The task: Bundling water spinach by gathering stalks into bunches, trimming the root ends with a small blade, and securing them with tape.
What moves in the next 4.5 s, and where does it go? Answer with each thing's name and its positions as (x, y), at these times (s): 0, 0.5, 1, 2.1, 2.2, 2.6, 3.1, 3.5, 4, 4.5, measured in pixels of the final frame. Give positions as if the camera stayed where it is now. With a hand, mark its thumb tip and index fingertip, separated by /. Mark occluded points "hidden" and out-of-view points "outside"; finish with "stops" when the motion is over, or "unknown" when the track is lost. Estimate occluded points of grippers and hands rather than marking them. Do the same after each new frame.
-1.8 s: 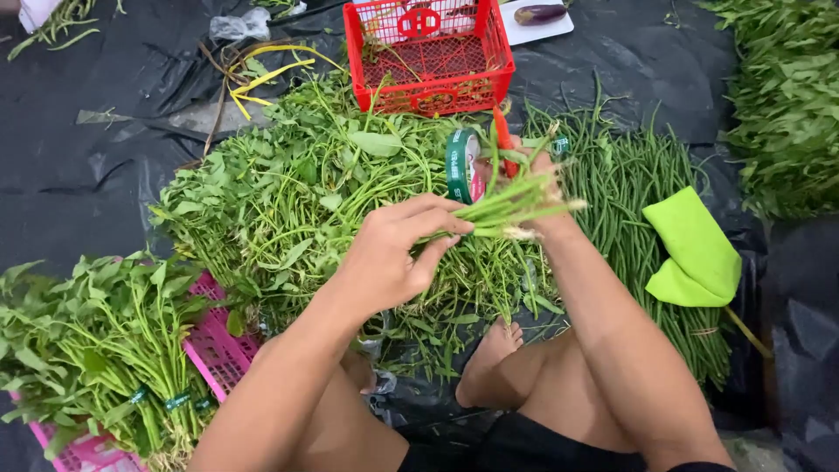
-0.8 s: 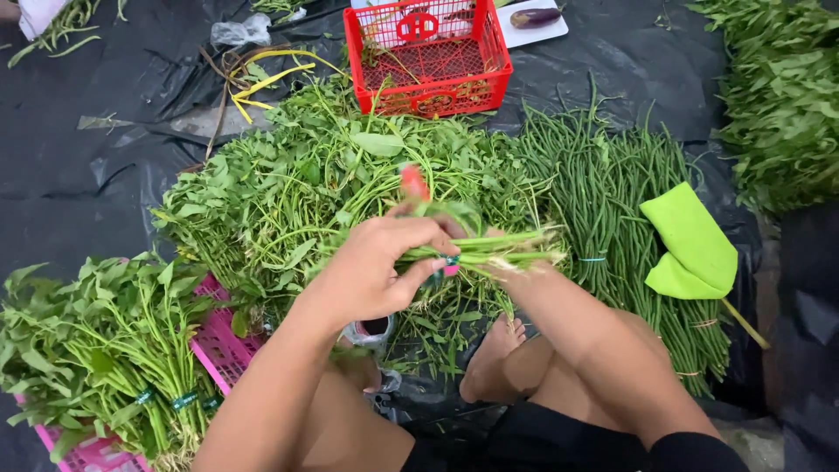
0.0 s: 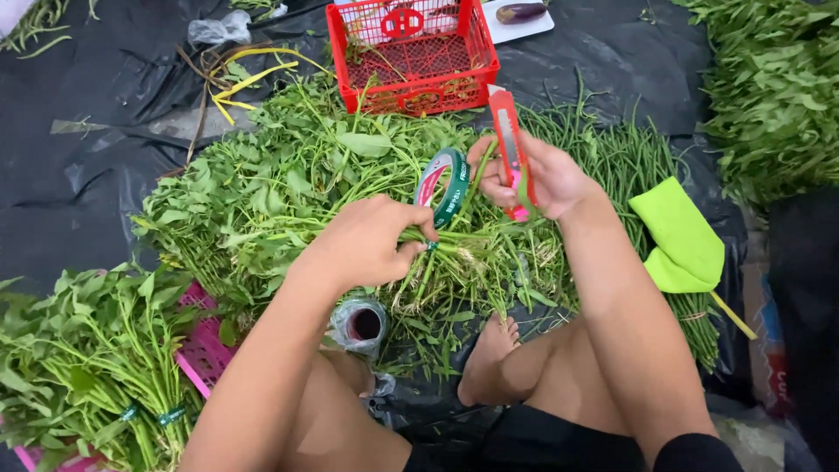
bunch of water spinach: (426, 240) (438, 215) (428, 218) (397, 195) (396, 196) (389, 198) (388, 198) (388, 199) (396, 194) (380, 181)
green tape roll: (443, 187) (465, 163) (460, 178) (427, 159) (427, 160) (430, 167) (429, 176) (427, 179) (436, 171) (448, 192)
red utility knife: (510, 152) (532, 146) (524, 162) (476, 166) (479, 164) (492, 168) (471, 174) (467, 178) (476, 162) (486, 175)
left hand: (411, 242)/(423, 245) (423, 222)/(436, 210) (428, 225)/(432, 220) (410, 208)/(409, 191) (405, 209)/(405, 191) (397, 208)/(403, 188) (394, 207)/(402, 187) (390, 209)/(398, 189) (399, 203)/(405, 183) (389, 188)/(392, 171)
right hand: (520, 127)/(472, 155) (525, 114)/(489, 114) (519, 133)/(473, 132) (446, 193)/(455, 170) (448, 185)/(465, 153) (464, 171)/(460, 151) (445, 197)/(453, 168) (444, 201)/(455, 169) (449, 183)/(504, 115) (465, 197)/(502, 134)

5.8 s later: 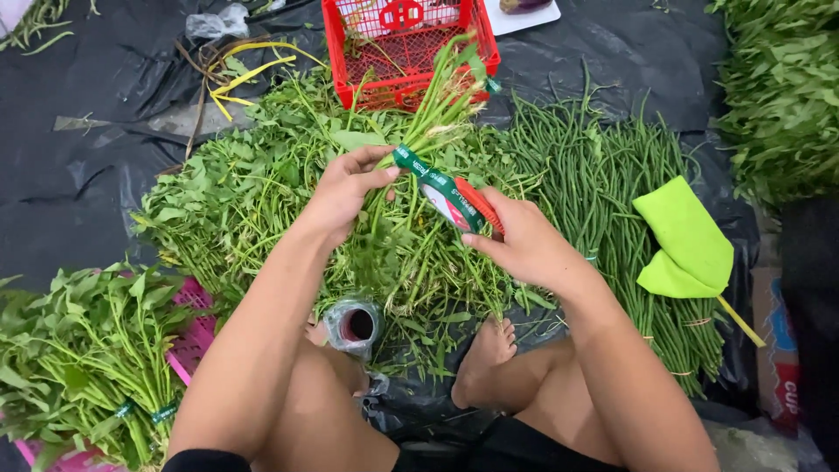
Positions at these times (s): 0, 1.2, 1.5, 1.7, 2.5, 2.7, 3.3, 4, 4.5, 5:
bunch of water spinach: (399, 155) (392, 153) (386, 149) (385, 153) (388, 163) (393, 163) (408, 173) (407, 183) (408, 185) (410, 189)
green tape roll: (452, 203) (407, 190) (411, 175) (403, 190) (414, 189) (417, 189) (425, 211) (422, 216) (426, 219) (425, 223)
red utility knife: (481, 207) (492, 177) (491, 177) (490, 182) (502, 182) (495, 182) (484, 204) (481, 208) stops
left hand: (396, 169)/(394, 153) (391, 161)/(388, 154) (380, 160)/(378, 154) (381, 166)/(378, 158) (386, 173)/(387, 164) (391, 175)/(391, 163) (407, 186)/(410, 173) (406, 189)/(406, 178) (408, 194)/(407, 182) (409, 195)/(409, 184)
right hand: (471, 235)/(469, 202) (502, 212)/(499, 183) (507, 207)/(498, 182) (508, 200)/(501, 180) (513, 197)/(506, 191) (502, 199)/(498, 189) (494, 218)/(489, 194) (490, 223)/(486, 199) stops

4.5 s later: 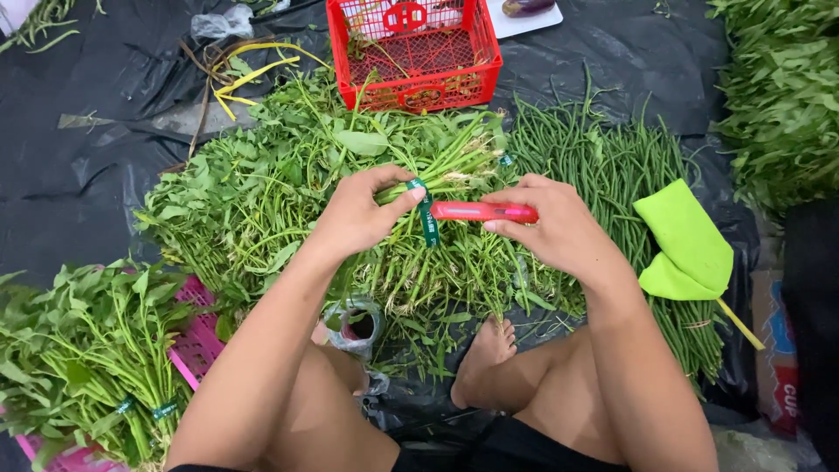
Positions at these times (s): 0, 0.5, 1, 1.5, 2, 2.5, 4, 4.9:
bunch of water spinach: (412, 186) (413, 190) (413, 195) (416, 196) (410, 194) (410, 198) (406, 178) (398, 170)
green tape roll: (429, 220) (428, 224) (425, 228) (425, 234) (424, 232) (422, 234) (421, 215) (415, 209)
red utility knife: (484, 211) (482, 214) (482, 224) (483, 224) (483, 227) (485, 227) (503, 199) (502, 204)
left hand: (412, 195)/(411, 182) (413, 196)/(413, 184) (414, 202)/(415, 192) (418, 201)/(421, 194) (410, 205)/(411, 192) (409, 206)/(411, 195) (404, 187)/(407, 174) (394, 180)/(394, 169)
right hand: (491, 226)/(491, 203) (491, 229)/(489, 203) (492, 235)/(487, 212) (492, 236)/(490, 215) (491, 241)/(490, 220) (492, 239)/(492, 218) (519, 217)/(504, 198) (522, 217)/(506, 200)

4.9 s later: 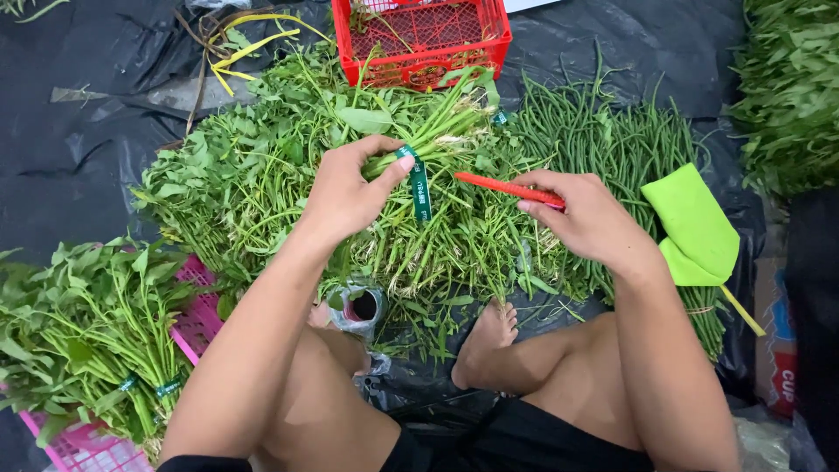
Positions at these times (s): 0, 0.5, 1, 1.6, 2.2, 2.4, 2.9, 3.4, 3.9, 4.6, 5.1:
bunch of water spinach: (404, 153) (409, 160) (406, 157) (400, 150) (401, 155) (402, 157) (406, 159) (407, 161) (413, 165) (416, 170) (411, 162)
green tape roll: (421, 194) (430, 198) (425, 195) (418, 192) (420, 199) (422, 200) (422, 203) (426, 206) (430, 211) (428, 214) (424, 206)
red utility knife: (510, 190) (492, 196) (492, 194) (489, 198) (493, 195) (494, 186) (489, 197) (488, 195) (482, 194) (477, 190) (464, 179)
left hand: (399, 163)/(399, 152) (409, 166)/(406, 155) (402, 163)/(403, 155) (393, 160)/(394, 151) (397, 161)/(400, 156) (396, 162)/(399, 157) (402, 166)/(403, 161) (405, 168)/(407, 161) (408, 172)/(412, 166) (413, 177)/(416, 171) (408, 167)/(410, 161)
right hand: (531, 204)/(515, 187) (501, 209)/(496, 186) (514, 209)/(499, 196) (515, 206)/(502, 207) (514, 199)/(505, 209) (522, 184)/(509, 201) (510, 209)/(503, 192) (507, 206)/(501, 185) (500, 202)/(495, 181) (495, 197)/(490, 177) (479, 187)/(478, 170)

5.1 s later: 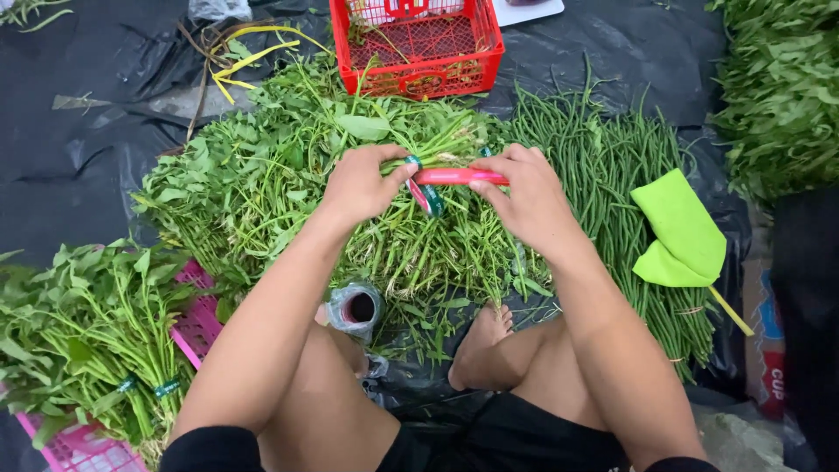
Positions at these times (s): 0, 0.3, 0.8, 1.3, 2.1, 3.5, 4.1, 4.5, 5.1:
bunch of water spinach: (410, 160) (403, 143) (393, 139) (391, 137) (395, 133) (451, 144) (448, 125) (437, 115) (308, 135)
green tape roll: (425, 195) (416, 176) (407, 172) (404, 179) (382, 223) stops
red utility knife: (461, 176) (448, 159) (437, 152) (443, 143) (474, 99) (527, 86) (485, 113) (442, 143) (325, 131)
left hand: (408, 165)/(409, 160) (401, 153)/(400, 146) (392, 147)/(386, 142) (389, 146)/(386, 140) (395, 141)/(400, 131) (425, 159)/(437, 115) (442, 195)/(440, 167) (435, 181)/(433, 163) (317, 160)/(323, 164)
right hand: (476, 184)/(475, 167) (462, 165)/(463, 151) (452, 157)/(449, 145) (459, 151)/(457, 136) (448, 138)/(483, 153) (446, 127)/(494, 144) (434, 154)/(478, 163) (430, 165)/(469, 180) (299, 158)/(349, 187)

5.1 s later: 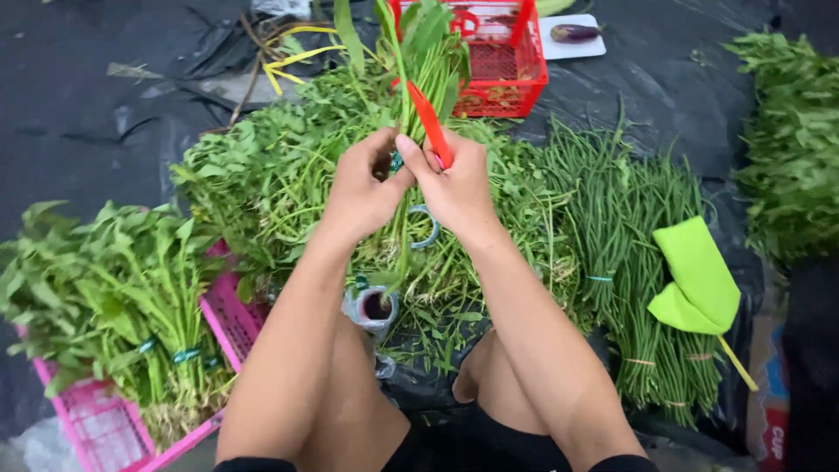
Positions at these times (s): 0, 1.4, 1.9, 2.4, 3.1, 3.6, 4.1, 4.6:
bunch of water spinach: (409, 125) (204, 260) (204, 276) stops
red utility knife: (430, 125) (364, 195) (421, 148) (604, 172) (564, 168) (499, 173) (483, 221) (485, 221)
left hand: (415, 149)/(416, 154) (248, 316)/(224, 306) (288, 248)/(253, 203) (497, 231)/(490, 193) (506, 263)/(496, 223) (492, 265)/(471, 243) (543, 248)/(534, 221) (516, 226)/(504, 207)
right hand: (399, 144)/(437, 180) (354, 202)/(383, 220) (404, 170)/(398, 196) (584, 173)/(543, 199) (548, 172)/(528, 206) (478, 179)/(463, 199) (482, 232)/(495, 244) (488, 246)/(492, 247)

